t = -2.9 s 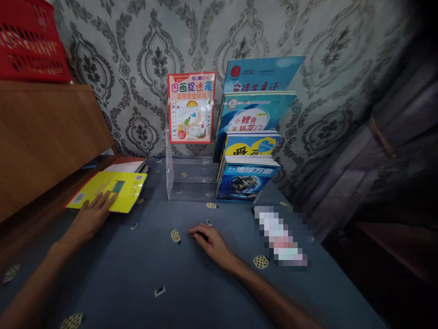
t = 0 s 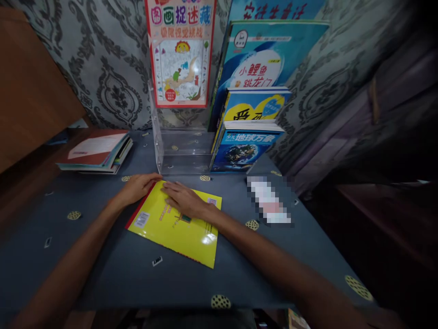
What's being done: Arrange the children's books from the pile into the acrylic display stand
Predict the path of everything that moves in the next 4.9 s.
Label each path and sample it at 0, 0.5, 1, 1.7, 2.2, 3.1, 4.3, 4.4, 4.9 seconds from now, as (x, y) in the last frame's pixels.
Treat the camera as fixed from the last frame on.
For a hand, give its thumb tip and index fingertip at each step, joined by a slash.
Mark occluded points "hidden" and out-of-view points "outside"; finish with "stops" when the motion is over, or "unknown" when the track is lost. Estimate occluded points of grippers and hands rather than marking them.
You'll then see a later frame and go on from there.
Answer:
yellow math workbook: (178, 222) (177, 219) (177, 219) (177, 219) (177, 219) (188, 216) (191, 234) (190, 234) (187, 236)
left hand: (155, 180)/(162, 178) (158, 182)/(163, 179) (187, 210)/(191, 205) (185, 208)/(192, 202) (174, 254)/(181, 233) (165, 201)/(162, 215) (165, 204)/(167, 195) stops
right hand: (165, 200)/(159, 192) (195, 203)/(188, 194) (194, 216)/(189, 197) (209, 229)/(201, 210) (216, 218)/(207, 203) (224, 218)/(216, 201) (172, 210)/(160, 200) (172, 207)/(161, 196) (205, 196)/(202, 185)

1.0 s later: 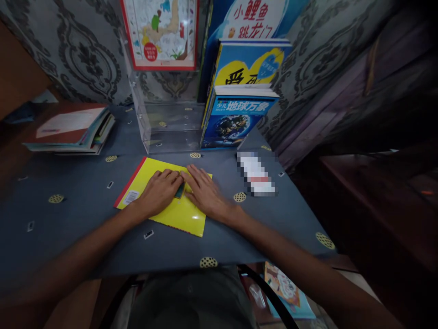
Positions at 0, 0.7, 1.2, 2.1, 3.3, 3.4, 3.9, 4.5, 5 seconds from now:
yellow math workbook: (167, 195) (167, 195) (167, 195) (173, 187) (179, 207) (179, 207) stops
left hand: (177, 186)/(181, 182) (175, 185)/(182, 179) (165, 227)/(171, 208) (148, 174)/(148, 190) (154, 182)/(156, 173) (154, 182)/(155, 174) (154, 182)/(155, 175) (153, 183)/(155, 176) (167, 206)/(170, 194)
right hand: (184, 191)/(178, 174) (199, 203)/(192, 186) (206, 192)/(197, 179) (213, 190)/(205, 174) (162, 187)/(148, 178) (161, 184)/(149, 174) (196, 172)/(192, 162) (196, 244)/(190, 211) (193, 249)/(187, 214)

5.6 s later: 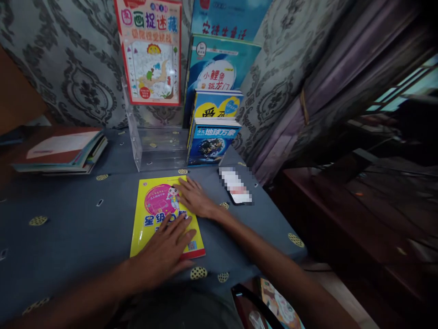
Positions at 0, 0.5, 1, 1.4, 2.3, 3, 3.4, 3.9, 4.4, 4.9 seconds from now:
yellow math workbook: (165, 217) (163, 220) (147, 227) (145, 230) (152, 222) (151, 224) (146, 223) (146, 220) (149, 218) (148, 216)
left hand: (193, 262)/(195, 233) (178, 208)/(176, 195) (187, 207)/(178, 200) (184, 202)/(179, 205) (184, 198)/(181, 201) (183, 199)/(182, 203) (182, 199)/(181, 203) (155, 206)/(161, 195) (168, 265)/(175, 236) (163, 260)/(169, 248)
right hand: (177, 197)/(173, 186) (187, 180)/(179, 176) (187, 180)/(180, 177) (186, 181)/(180, 180) (188, 181)/(182, 181) (188, 184)/(187, 194) (183, 190)/(188, 200) (182, 205)/(179, 200) (175, 195)/(172, 186) (172, 225)/(165, 223)

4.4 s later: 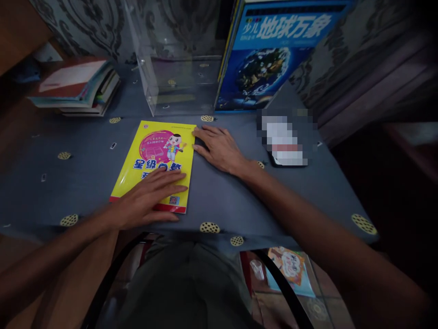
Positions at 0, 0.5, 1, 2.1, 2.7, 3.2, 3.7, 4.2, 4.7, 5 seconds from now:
yellow math workbook: (157, 164) (158, 162) (157, 164) (155, 167) (155, 167) (157, 164) (170, 162) (183, 151) (186, 157) (189, 148)
left hand: (177, 215)/(188, 189) (173, 210)/(180, 200) (168, 204)/(179, 204) (165, 191)/(174, 172) (155, 153)/(151, 135) (146, 134)/(140, 128) unknown
right hand: (194, 145)/(191, 135) (185, 177)/(179, 174) (184, 194)/(175, 194) (181, 204)/(181, 201) (178, 141)/(191, 124) (166, 165)/(183, 139) (179, 150)/(187, 129) (206, 114)/(210, 109) (201, 119)/(204, 118) (211, 119)/(209, 114)

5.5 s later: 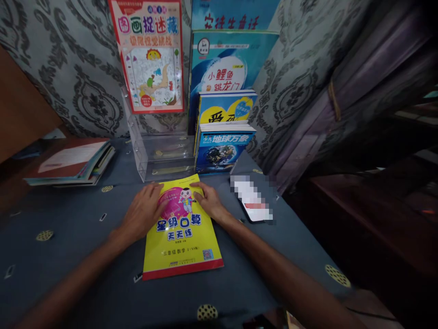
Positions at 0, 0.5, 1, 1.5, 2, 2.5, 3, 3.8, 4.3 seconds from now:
left hand: (167, 200)/(165, 187) (176, 208)/(176, 190) (182, 209)/(180, 191) (203, 304)/(222, 276) (170, 236)/(178, 225) (168, 240)/(178, 224) (162, 226)/(163, 205) (206, 290)/(220, 270) (162, 229)/(156, 206)
right hand: (195, 192)/(189, 186) (167, 203)/(168, 188) (183, 193)/(185, 181) (184, 193)/(185, 181) (170, 204)/(162, 200) (161, 199)/(158, 188) (187, 193)/(183, 184) (186, 203)/(185, 190) (191, 249)/(188, 224)

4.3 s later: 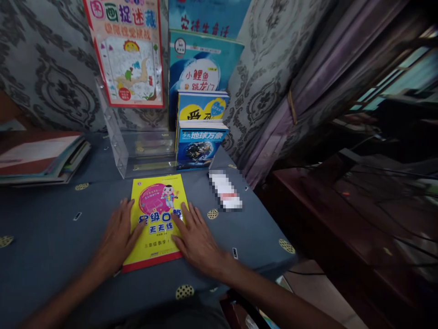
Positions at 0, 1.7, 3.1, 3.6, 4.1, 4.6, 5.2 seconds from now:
yellow math workbook: (157, 219) (145, 189) outside outside (118, 3) (121, 11) (127, 41)
right hand: (172, 237)/(169, 215) (174, 201)/(168, 198) outside outside outside outside outside

